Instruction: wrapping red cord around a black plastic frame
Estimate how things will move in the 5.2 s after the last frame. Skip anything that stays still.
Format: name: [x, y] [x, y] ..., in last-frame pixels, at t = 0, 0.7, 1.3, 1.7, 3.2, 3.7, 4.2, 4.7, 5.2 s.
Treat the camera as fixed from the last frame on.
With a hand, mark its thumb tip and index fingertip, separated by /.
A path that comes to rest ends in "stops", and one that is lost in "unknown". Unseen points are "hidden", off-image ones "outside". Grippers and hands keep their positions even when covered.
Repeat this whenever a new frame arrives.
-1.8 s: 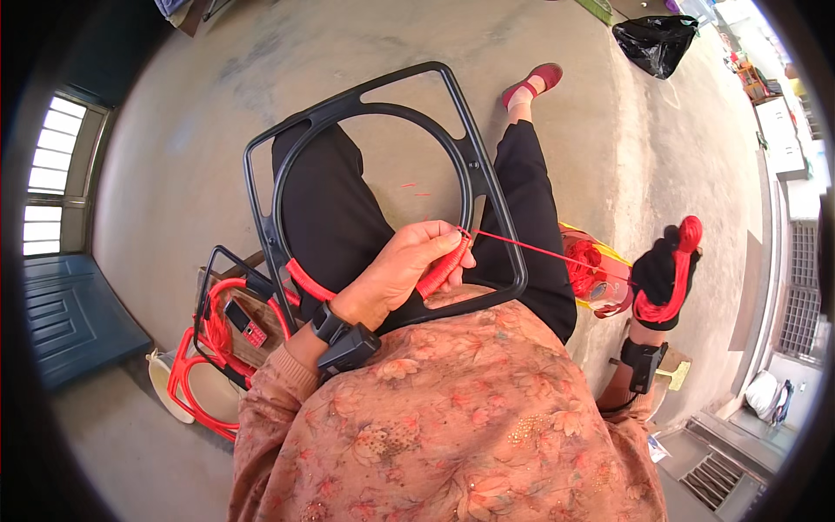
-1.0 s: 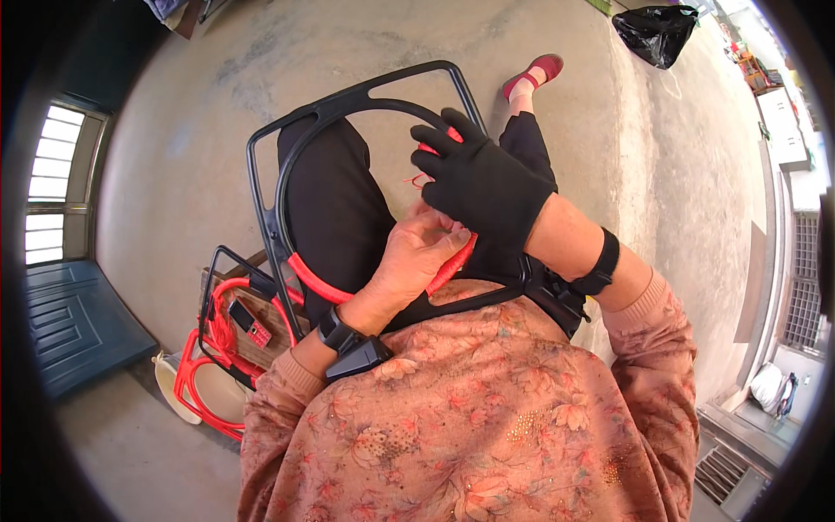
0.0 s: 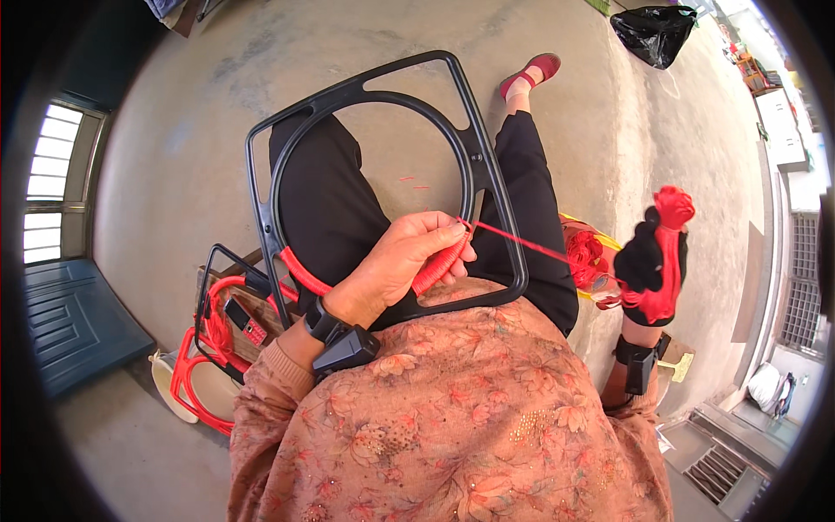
bundle of red cord: [665, 254] [434, 124] [464, 258] [624, 256] [465, 256] [619, 265] [565, 146] [456, 217] [586, 261]
right hand: [677, 245]/[656, 214] [446, 188]/[430, 168] [486, 267]/[469, 235] [659, 213]/[627, 195] [487, 259]/[475, 234] [646, 232]/[607, 221] [569, 153]/[570, 117] [481, 194]/[463, 161] [614, 247]/[594, 207]

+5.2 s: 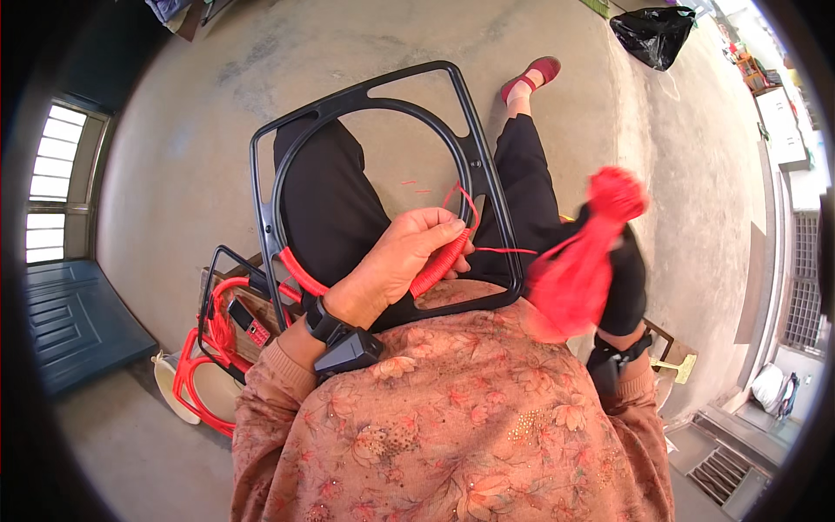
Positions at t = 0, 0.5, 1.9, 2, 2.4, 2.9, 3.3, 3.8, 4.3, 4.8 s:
bundle of red cord: [584, 258] [678, 239] [624, 244] [672, 249] [639, 183] [416, 161] [465, 245] [678, 264] [483, 118] [465, 225]
right hand: [612, 244]/[593, 206] [688, 231]/[671, 217] [645, 223]/[620, 196] [660, 242]/[653, 223] [655, 164]/[639, 148] [439, 205]/[420, 184] [480, 256]/[469, 212] [700, 246]/[678, 240] [521, 140]/[513, 93] [497, 225]/[474, 192]

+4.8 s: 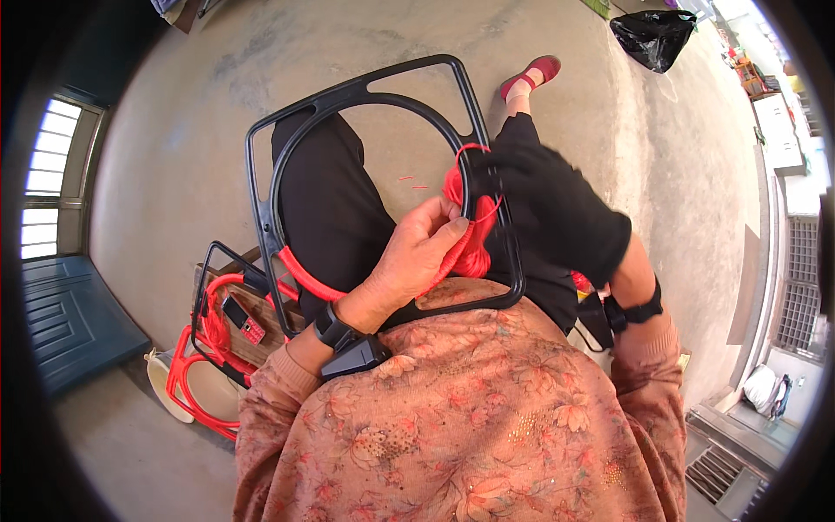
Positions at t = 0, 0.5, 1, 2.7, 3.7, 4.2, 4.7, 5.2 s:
bundle of red cord: [470, 224] [545, 249] [647, 203] [638, 239] [466, 240] [629, 248] [689, 219] [414, 139]
left hand: [465, 219]/[465, 227] [462, 216]/[472, 230] [459, 213]/[465, 223] [455, 207]/[458, 218] [458, 217]/[462, 222] [456, 214]/[462, 226] [449, 209]/[455, 220] [461, 216]/[454, 225]
right hand: [502, 225]/[480, 192] [558, 248]/[544, 207] [669, 183]/[645, 163] [670, 218]/[652, 202] [492, 233]/[473, 197] [651, 231]/[625, 210] [701, 203]/[688, 187] [443, 183]/[425, 164]

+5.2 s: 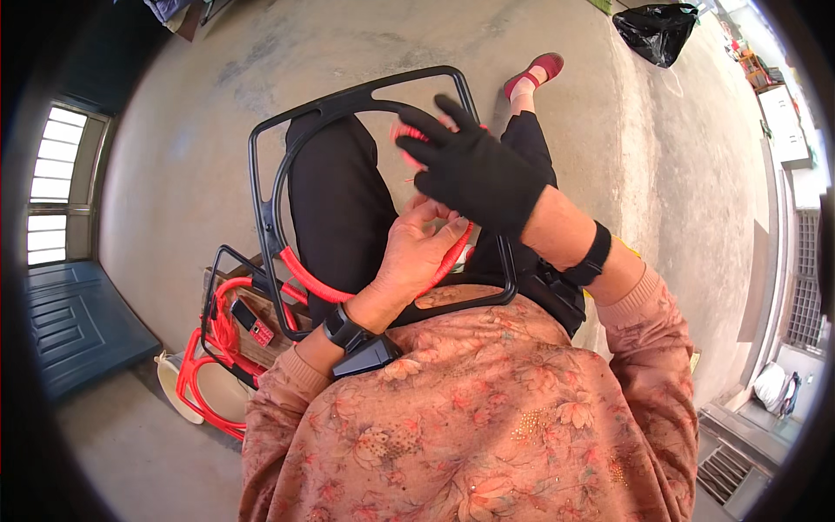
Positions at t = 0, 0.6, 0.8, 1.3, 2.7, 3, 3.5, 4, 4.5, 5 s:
bundle of red cord: [415, 138] [481, 244] [618, 229] [694, 207] [644, 235] [650, 215] [645, 195] [436, 145] [475, 221] [487, 222]
left hand: [464, 215]/[458, 224] [457, 207]/[467, 222] [460, 217]/[469, 232] [456, 210]/[461, 218] [456, 211]/[463, 224] [453, 204]/[460, 214] [452, 203]/[459, 211] [457, 216]/[460, 216] [455, 210]/[459, 217] [453, 205]/[458, 218]
right hand: [445, 182]/[427, 164] [494, 261]/[487, 211] [640, 216]/[613, 192] [703, 191]/[688, 169] [651, 215]/[631, 198] [666, 191]/[645, 180] [653, 167]/[641, 158] [457, 161]/[441, 143] [503, 209]/[488, 173] [496, 232]/[494, 188]

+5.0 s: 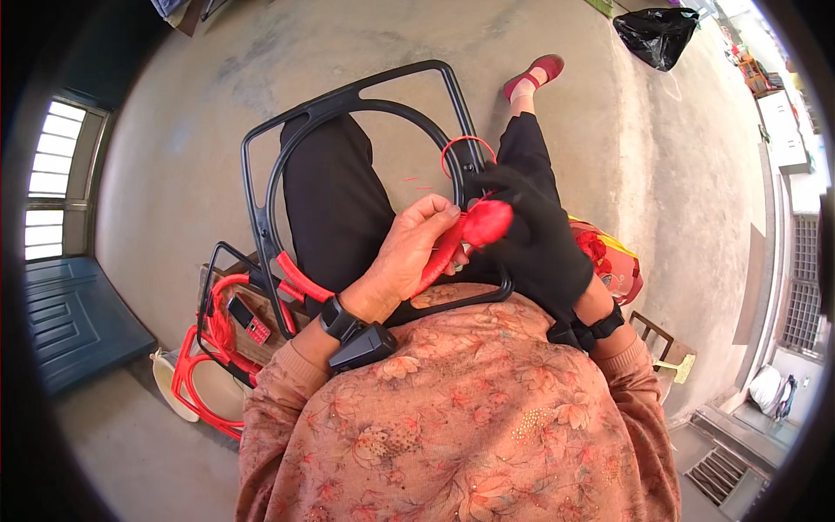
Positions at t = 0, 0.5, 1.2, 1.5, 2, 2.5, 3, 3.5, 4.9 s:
black plastic frame with round opening: [372, 191] [371, 191] [371, 190] [365, 192] [362, 192] [369, 192] [372, 190] [359, 183] [341, 34]
bundle of red cord: [485, 223] [682, 254] [434, 139] [409, 141] [453, 238] [672, 228] [556, 105] [591, 126] [480, 187]
left hand: [452, 205]/[456, 219] [451, 204]/[458, 220] [450, 210]/[454, 213] [450, 204]/[450, 206] [445, 198]/[453, 207] [452, 207]/[458, 220] [452, 205]/[455, 211] [434, 195]/[432, 196] [443, 147]/[434, 139]
right hand: [494, 233]/[493, 189] [698, 226]/[674, 208] [474, 145]/[456, 103] [436, 184]/[414, 169] [488, 241]/[464, 213] [644, 217]/[636, 188] [566, 105]/[560, 73] [601, 127]/[582, 113] [513, 183]/[508, 168]

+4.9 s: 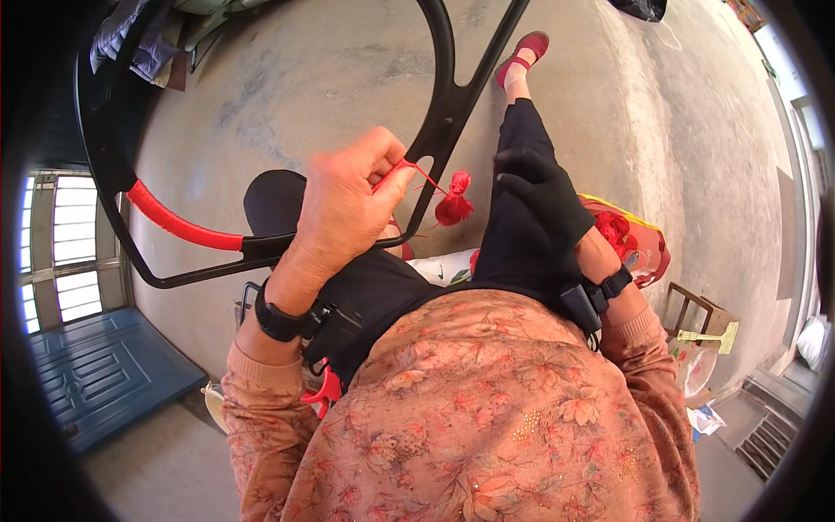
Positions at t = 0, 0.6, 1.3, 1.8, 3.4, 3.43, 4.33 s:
black plastic frame with round opening: [280, 91] [234, 113] [310, 204] [345, 224] [350, 230] [351, 230] [359, 228]
bundle of red cord: [454, 201] [439, 231] [504, 227] [514, 210] [696, 195] [704, 199] [407, 132]
left hand: [408, 169]/[397, 164] [359, 169]/[348, 167] [331, 196]/[332, 198] [416, 227]/[417, 227] [425, 228]/[436, 240] [425, 228]/[436, 241] [436, 228]/[435, 224]
right hand: [504, 181]/[499, 165] [431, 209]/[428, 202] [524, 247]/[512, 237] [527, 212]/[524, 199] [688, 190]/[667, 158] [695, 188]/[676, 158] [413, 192]/[394, 178]

